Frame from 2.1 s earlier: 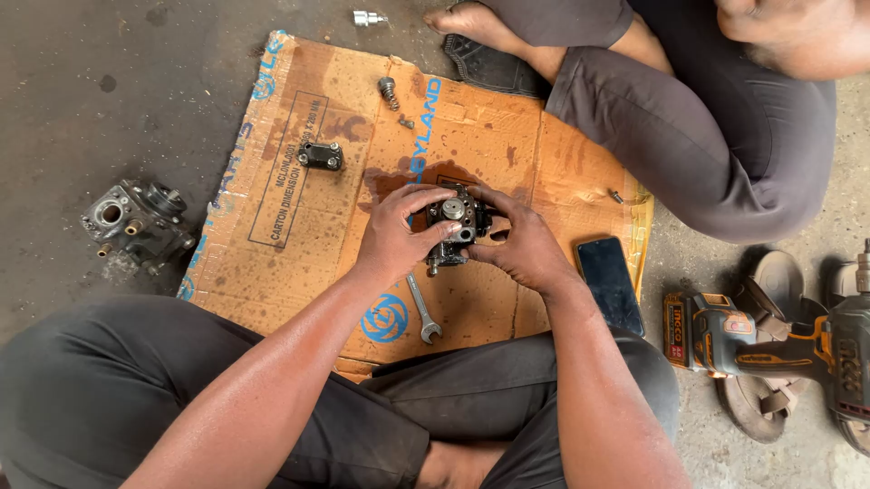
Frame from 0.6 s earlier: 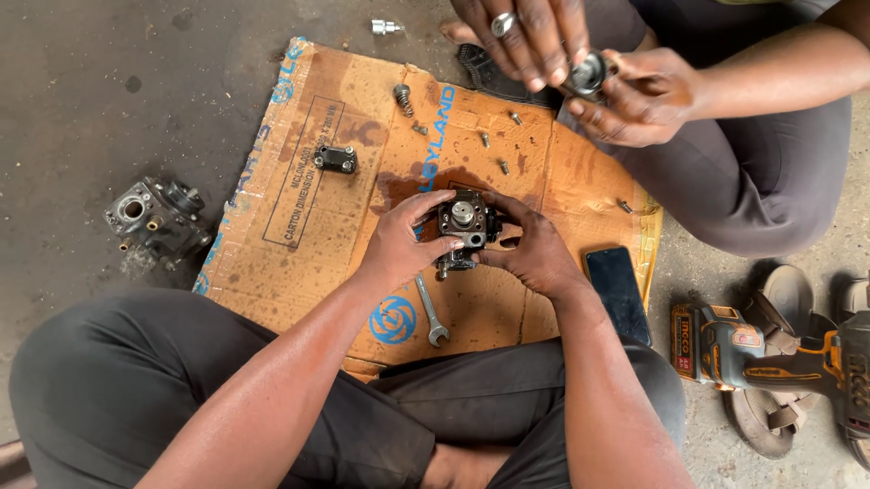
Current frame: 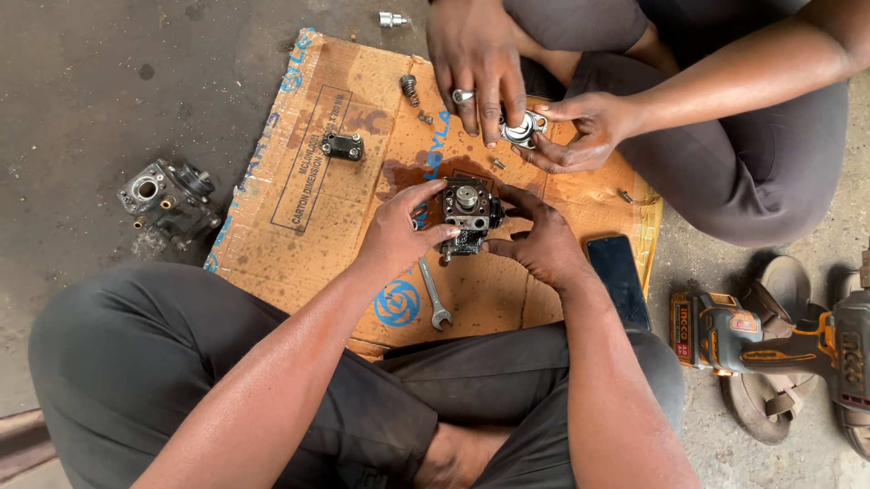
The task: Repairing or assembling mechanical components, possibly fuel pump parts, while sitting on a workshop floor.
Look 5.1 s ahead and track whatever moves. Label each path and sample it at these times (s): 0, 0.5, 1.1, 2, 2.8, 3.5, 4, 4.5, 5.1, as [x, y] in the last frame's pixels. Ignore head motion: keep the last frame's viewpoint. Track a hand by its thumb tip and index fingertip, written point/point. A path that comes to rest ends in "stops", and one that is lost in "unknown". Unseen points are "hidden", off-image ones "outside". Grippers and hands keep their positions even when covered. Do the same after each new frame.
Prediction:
left hand: [455, 233]/[441, 182] [454, 234]/[437, 185] [451, 230]/[436, 185] [452, 230]/[442, 200] [449, 228]/[440, 201] [448, 227]/[438, 195] [449, 228]/[433, 190] [451, 229]/[440, 181] [462, 223]/[456, 180]
right hand: [484, 249]/[499, 186] [485, 251]/[506, 192] [486, 253]/[513, 202] [490, 258]/[510, 211] [496, 264]/[515, 223] [498, 264]/[516, 223] [497, 264]/[517, 217] [497, 263]/[515, 215] [490, 245]/[503, 196]

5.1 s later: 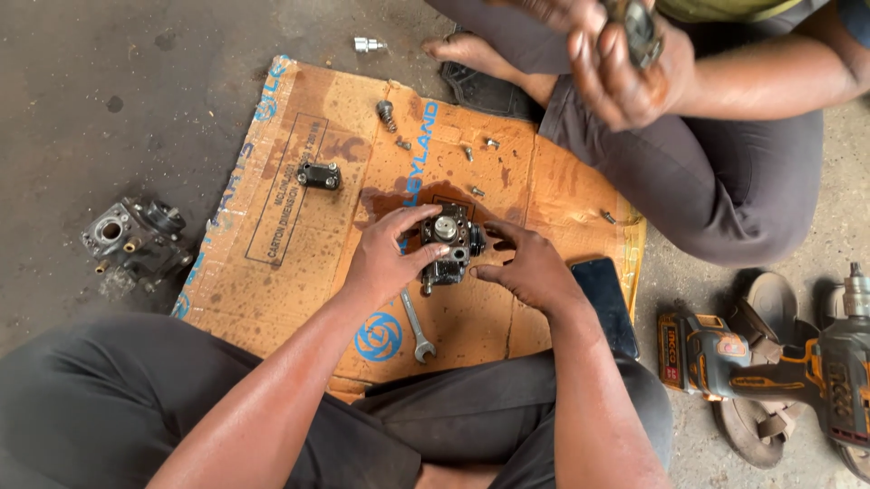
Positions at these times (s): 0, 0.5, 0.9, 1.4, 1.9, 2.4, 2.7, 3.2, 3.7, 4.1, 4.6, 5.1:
left hand: [446, 253]/[438, 209] [447, 258]/[430, 232] [445, 258]/[430, 230] [446, 257]/[435, 210] [446, 258]/[436, 207] [451, 255]/[438, 208] stops
right hand: [475, 275]/[488, 223] [475, 275]/[493, 221] [475, 276]/[491, 222] [473, 274]/[491, 221] [478, 274]/[488, 220] [564, 176]/[583, 162] [558, 127]/[600, 72] [507, 225]/[535, 193] [501, 213]/[513, 204] [498, 212]/[507, 203] stops

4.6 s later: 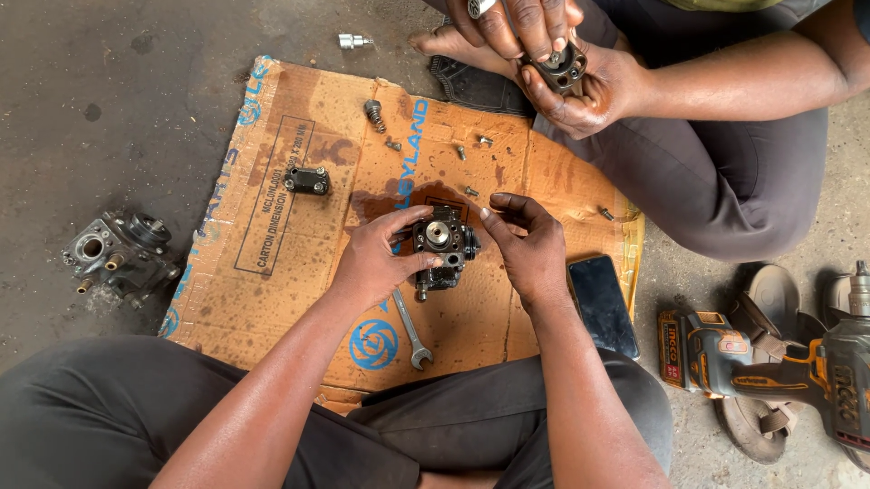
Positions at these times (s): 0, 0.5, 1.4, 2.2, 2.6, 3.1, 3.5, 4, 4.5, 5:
left hand: [440, 265]/[430, 209] [440, 264]/[430, 210] [438, 263]/[428, 205] [427, 261]/[408, 212] [429, 262]/[411, 227] [432, 262]/[411, 225] stops
right hand: [483, 213]/[494, 202] [482, 214]/[493, 203] [487, 216]/[498, 204] [502, 235]/[512, 225] [500, 235]/[510, 227] [501, 236]/[513, 226] [502, 240]/[512, 227] [503, 240]/[512, 228] [502, 243]/[514, 227] [503, 249]/[512, 234]

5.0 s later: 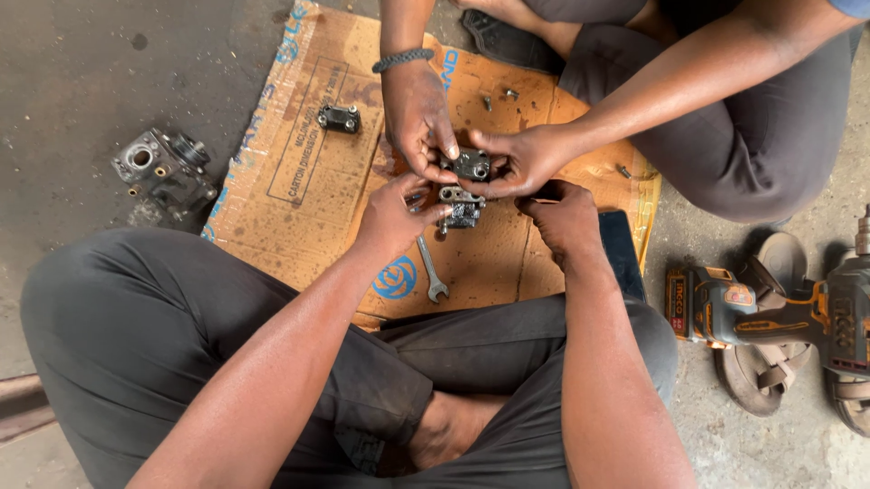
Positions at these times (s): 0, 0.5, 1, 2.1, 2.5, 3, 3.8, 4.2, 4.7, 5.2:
black pump cover plate: [469, 164] [469, 164] [459, 166] [456, 165] [448, 158] [448, 165] [461, 174] [462, 175] [460, 178] [452, 174]
small steel bolt: [623, 171] [623, 171] [623, 171] [623, 171] [623, 171] [623, 171] [623, 171] [595, 184] [560, 201] [480, 188]
left hand: [448, 212]/[436, 175] [448, 211]/[435, 182] [451, 214]/[439, 186] [431, 182]/[435, 178] [410, 148]/[425, 125] [475, 183]/[471, 156] [478, 192]/[475, 166] [472, 193]/[470, 164] stops
right hand: [519, 205]/[528, 194] [535, 201]/[547, 184] [466, 177]/[467, 147] [464, 185]/[463, 165] [468, 184]/[468, 166] [477, 185]/[483, 165] [623, 151]/[632, 147] [631, 181]/[623, 169] [556, 199]/[557, 190] [483, 185]/[487, 177]

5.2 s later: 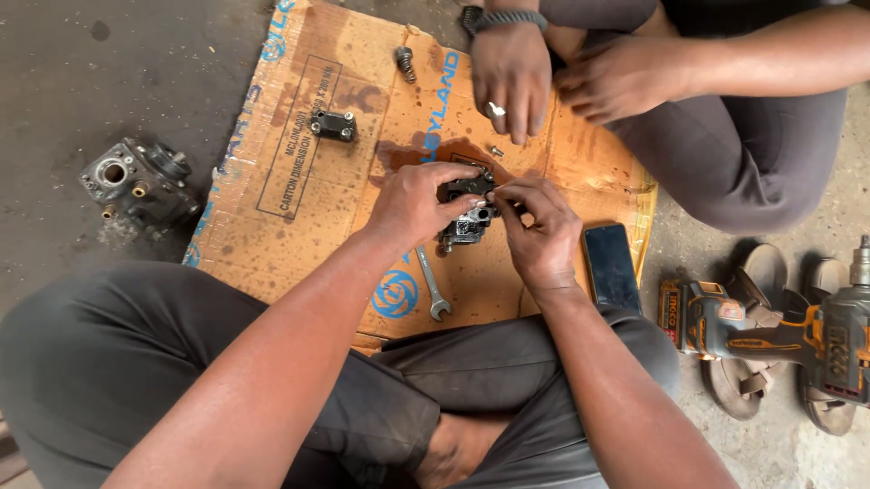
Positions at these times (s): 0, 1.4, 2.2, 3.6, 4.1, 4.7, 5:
chrome socket with driver bit: [862, 262] hidden [866, 247] hidden [626, 219] [534, 190] [515, 181]
right hand: [497, 198]/[503, 190] [804, 191]/[822, 182] [839, 259]/[836, 265] [670, 266]/[707, 244] [633, 235]/[647, 221] [535, 205]/[537, 188] [521, 192]/[526, 165]

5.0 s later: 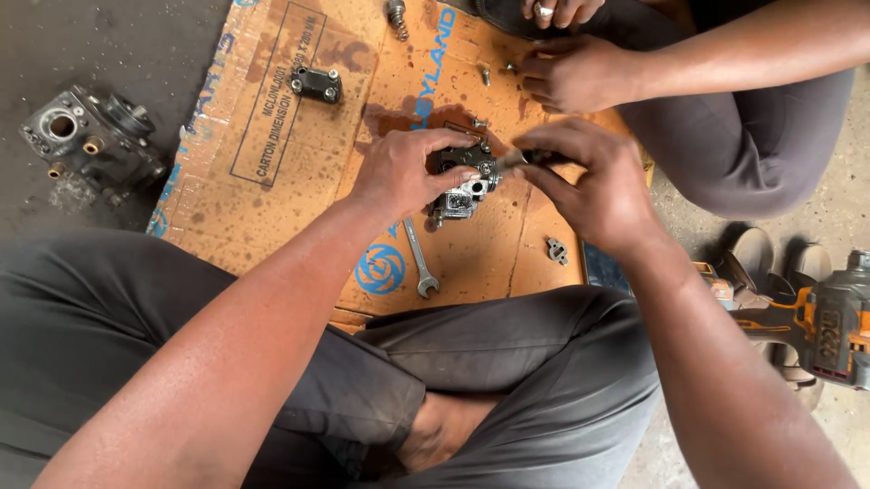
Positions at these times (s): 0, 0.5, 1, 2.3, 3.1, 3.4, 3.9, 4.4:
black pump cover plate: [464, 159] [463, 157] [461, 157] [462, 154] [461, 157] [465, 157] [480, 152] [483, 153]
chrome socket with driver bit: [515, 160] [504, 160] [496, 157] [508, 144] [503, 144] [493, 109] [543, 115] [509, 124]
left hand: [472, 180]/[470, 144] [477, 180]/[472, 141] [478, 179]/[473, 139] [480, 176]/[475, 136] [479, 181]/[474, 140] [480, 181]/[476, 140] [485, 173]/[456, 160] [484, 176]/[455, 157]
right hand: [519, 173]/[525, 144] [503, 170]/[492, 153] [493, 174]/[490, 136] [486, 156]/[502, 134] [484, 148]/[500, 133] [484, 132]/[492, 92] [550, 117]/[563, 83] [507, 135]/[513, 104]

